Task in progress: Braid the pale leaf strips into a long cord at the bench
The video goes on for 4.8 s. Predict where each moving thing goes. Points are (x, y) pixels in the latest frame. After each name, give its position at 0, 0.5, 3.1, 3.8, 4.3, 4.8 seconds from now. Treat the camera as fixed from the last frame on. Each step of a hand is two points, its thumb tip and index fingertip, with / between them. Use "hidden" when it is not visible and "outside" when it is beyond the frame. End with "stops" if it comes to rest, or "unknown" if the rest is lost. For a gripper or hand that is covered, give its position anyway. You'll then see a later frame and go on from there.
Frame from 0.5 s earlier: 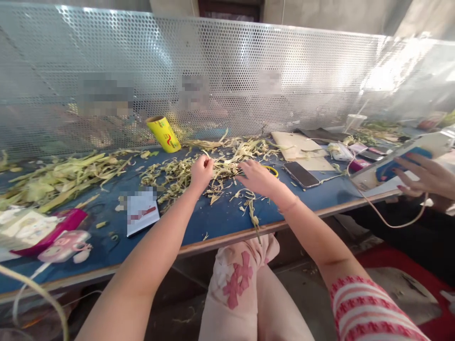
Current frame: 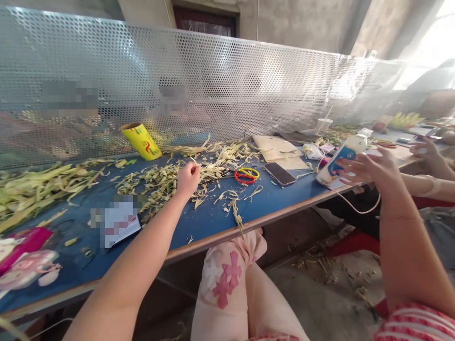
white drink bottle with blue label: (341, 161) hidden hidden (284, 182) (323, 158) hidden

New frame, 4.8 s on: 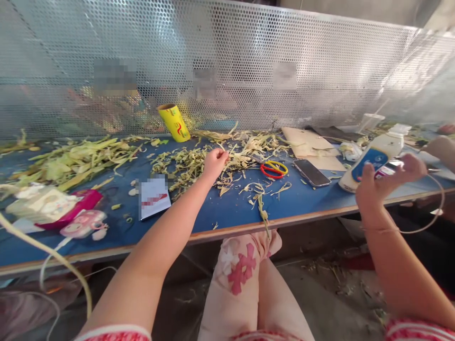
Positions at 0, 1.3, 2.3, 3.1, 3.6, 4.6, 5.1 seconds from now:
pale leaf strip cord: (223, 150) (231, 152) stops

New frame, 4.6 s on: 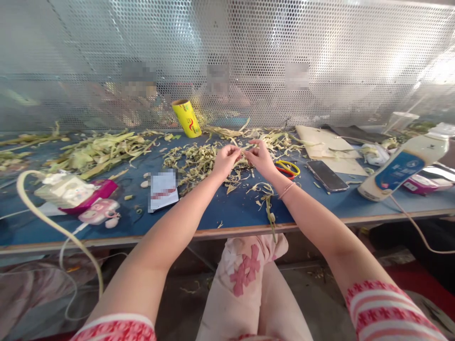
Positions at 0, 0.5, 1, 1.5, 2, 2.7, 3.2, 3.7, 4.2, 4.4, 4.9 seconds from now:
left hand: (242, 149)/(240, 152) (240, 152)/(237, 154) (247, 157)/(246, 159) (243, 151)/(241, 156) (246, 155)/(243, 159) (245, 148)/(245, 155) (247, 150)/(245, 157) (247, 151)/(246, 158) unknown
right hand: (243, 152)/(249, 143) (245, 153)/(242, 153) (246, 150)/(243, 151) (247, 151)/(247, 145) (245, 152)/(242, 148) (244, 153)/(241, 147) (250, 146)/(247, 146) (247, 145)/(242, 150) (242, 152)/(244, 155) (242, 152)/(246, 155) (245, 153)/(249, 154)

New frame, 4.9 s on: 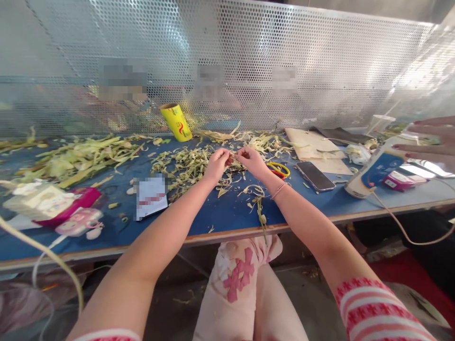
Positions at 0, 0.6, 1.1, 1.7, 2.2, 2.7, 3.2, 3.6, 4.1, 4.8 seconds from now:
left hand: (229, 152)/(231, 156) (234, 155)/(232, 154) (235, 156)/(233, 156) (237, 156)/(234, 160) (233, 150)/(229, 156) (233, 147)/(233, 157) (237, 151)/(235, 158) (232, 151)/(232, 160) (232, 150)/(234, 158) (206, 151)/(193, 147)

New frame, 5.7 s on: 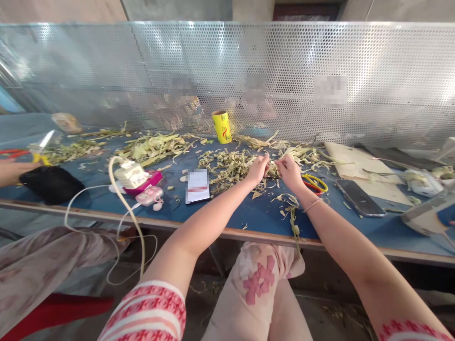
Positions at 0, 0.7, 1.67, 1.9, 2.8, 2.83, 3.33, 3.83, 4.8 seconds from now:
left hand: (268, 152)/(268, 163) (271, 154)/(270, 162) (272, 149)/(269, 156) (268, 147)/(267, 154) (274, 155)/(274, 158) (274, 155)/(274, 159) (278, 158)/(279, 161) (276, 158)/(276, 163) (276, 154)/(272, 159)

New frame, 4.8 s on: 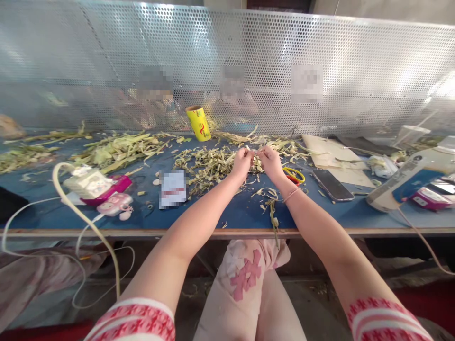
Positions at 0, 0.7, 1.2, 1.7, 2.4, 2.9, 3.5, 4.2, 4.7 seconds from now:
left hand: (254, 149)/(250, 155) (261, 154)/(259, 156) (261, 157)/(262, 156) (258, 153)/(257, 154) (258, 155)/(257, 158) (257, 153)/(257, 159) (256, 155)/(255, 161) (256, 152)/(256, 158) (253, 148)/(252, 154)

